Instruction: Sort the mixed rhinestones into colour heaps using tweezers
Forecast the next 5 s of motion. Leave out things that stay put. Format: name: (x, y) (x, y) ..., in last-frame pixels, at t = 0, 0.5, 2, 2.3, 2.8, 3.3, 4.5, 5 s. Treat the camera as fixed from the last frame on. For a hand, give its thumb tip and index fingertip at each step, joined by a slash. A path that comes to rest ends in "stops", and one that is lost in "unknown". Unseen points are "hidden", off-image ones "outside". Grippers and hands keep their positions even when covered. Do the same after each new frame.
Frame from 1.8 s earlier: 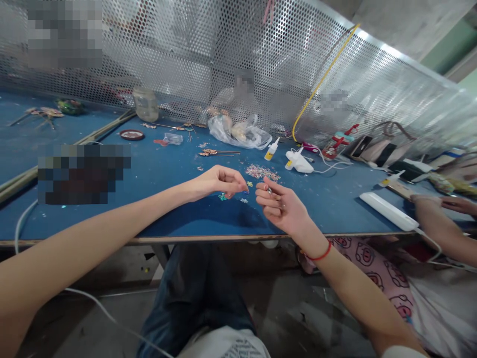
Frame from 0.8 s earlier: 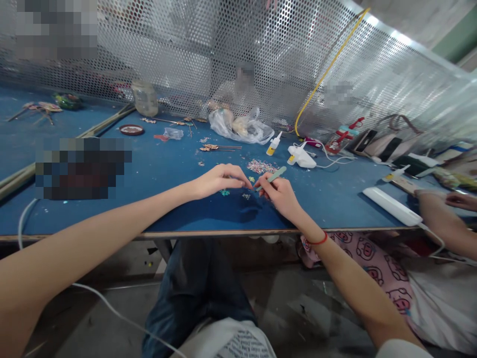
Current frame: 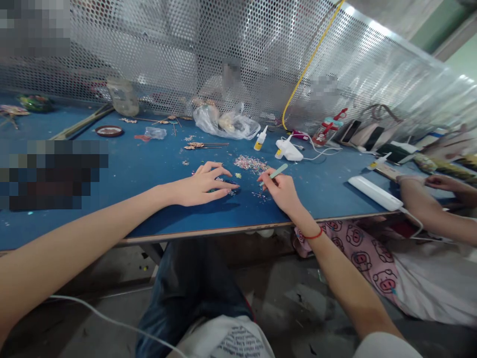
pale green tweezers: (274, 174) (271, 177) (266, 186) (273, 181) (265, 187) (269, 185) (264, 180) (219, 158)
left hand: (228, 194)/(238, 191) (229, 197)/(240, 195) (221, 174)/(229, 172) (222, 174)/(229, 175) (222, 175)/(228, 177) (222, 176)/(228, 177) (221, 175)/(226, 177) (187, 149)/(190, 155)
right hand: (259, 172)/(258, 183) (257, 175)/(256, 185) (257, 187)/(260, 200) (264, 183)/(263, 197) (257, 189)/(260, 201) (260, 187)/(261, 200) (259, 165)/(267, 176) (214, 137)/(217, 153)

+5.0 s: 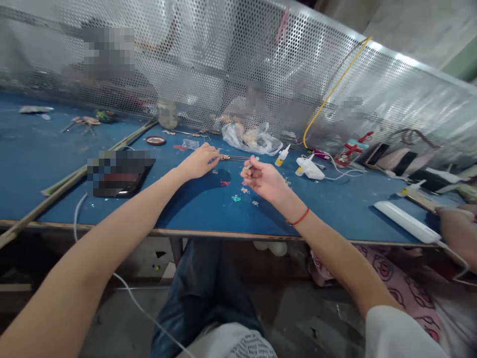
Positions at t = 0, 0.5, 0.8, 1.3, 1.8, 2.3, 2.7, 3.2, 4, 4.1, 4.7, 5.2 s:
pale green tweezers: (250, 170) (233, 156) (272, 161) (306, 194) (300, 197) (300, 198) (308, 193) (267, 191) (272, 192) (268, 194) stops
right hand: (246, 152)/(248, 166) (226, 145)/(228, 160) (266, 149)/(267, 165) (298, 195)/(291, 204) (293, 199)/(289, 208) (291, 199)/(288, 209) (299, 193)/(293, 204) (259, 191)/(258, 204) (261, 192)/(259, 204) (260, 193)/(258, 205) (258, 196)/(257, 207) (261, 192)/(258, 203)

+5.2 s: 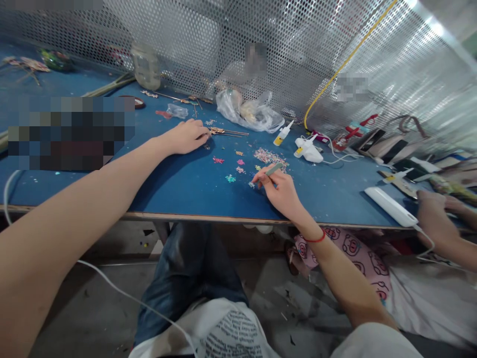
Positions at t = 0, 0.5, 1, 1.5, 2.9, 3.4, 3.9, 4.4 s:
pale green tweezers: (268, 174) (263, 175) (283, 168) (271, 171) (270, 173) (277, 169) stops
left hand: (208, 136)/(209, 139) (226, 147)/(235, 150) (224, 170)/(255, 185) (221, 168)/(253, 179) (226, 171)/(248, 183) (230, 173)/(254, 186) stops
right hand: (259, 172)/(254, 185) (256, 174)/(252, 185) (273, 164)/(262, 176) (264, 167)/(259, 183) (260, 169)/(259, 182) (267, 166)/(264, 175) stops

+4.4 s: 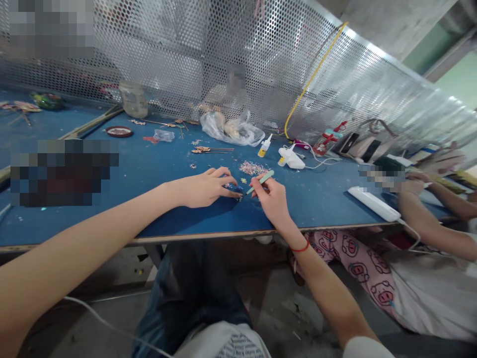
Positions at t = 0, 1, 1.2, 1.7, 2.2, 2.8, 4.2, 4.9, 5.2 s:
pale green tweezers: (260, 182) (260, 182) (259, 182) (256, 183) (258, 181) (261, 181) (276, 177) (276, 184) (273, 184)
right hand: (251, 178)/(251, 187) (251, 180)/(251, 187) (250, 179)/(250, 187) (246, 180)/(247, 188) (248, 180)/(248, 188) (252, 177)/(251, 186) (267, 172)/(264, 182) (270, 184)/(267, 191) (266, 184)/(265, 191)

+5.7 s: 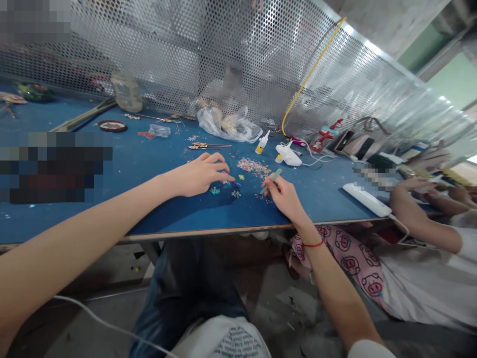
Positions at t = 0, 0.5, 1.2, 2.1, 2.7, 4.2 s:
pale green tweezers: (272, 180) (239, 155) (231, 157) (268, 168) (269, 185) (270, 188)
left hand: (208, 176)/(233, 181) (201, 170)/(221, 171) (203, 171)/(223, 173) stops
right hand: (265, 178)/(264, 187) (231, 154)/(235, 165) (223, 155)/(227, 165) (267, 158)/(261, 169) (268, 182)/(265, 194) (268, 186)/(266, 198)

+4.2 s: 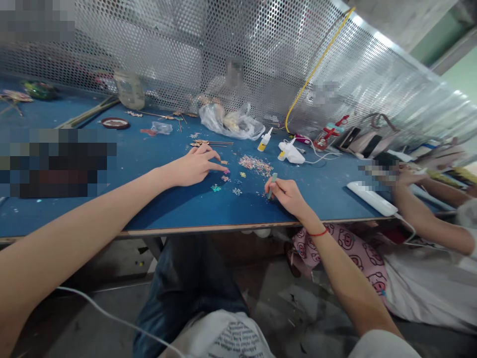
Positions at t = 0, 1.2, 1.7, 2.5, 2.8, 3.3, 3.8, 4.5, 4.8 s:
pale green tweezers: (271, 185) (272, 186) (275, 183) (273, 185) (274, 183) (243, 158) (205, 150) (266, 174) (283, 187)
left hand: (209, 168)/(227, 171) (209, 168)/(227, 170) (209, 167)/(227, 170) (210, 168)/(228, 171) (210, 168)/(228, 171) (209, 162)/(219, 159) (202, 153)/(204, 151) (208, 160)/(215, 154) (209, 163)/(216, 158)
right hand: (269, 184)/(267, 195) (270, 183)/(267, 196) (272, 181)/(268, 194) (270, 183)/(268, 196) (270, 181)/(268, 195) (237, 136)/(238, 158) (197, 140)/(209, 160) (261, 172)/(257, 184) (279, 185)/(272, 197)

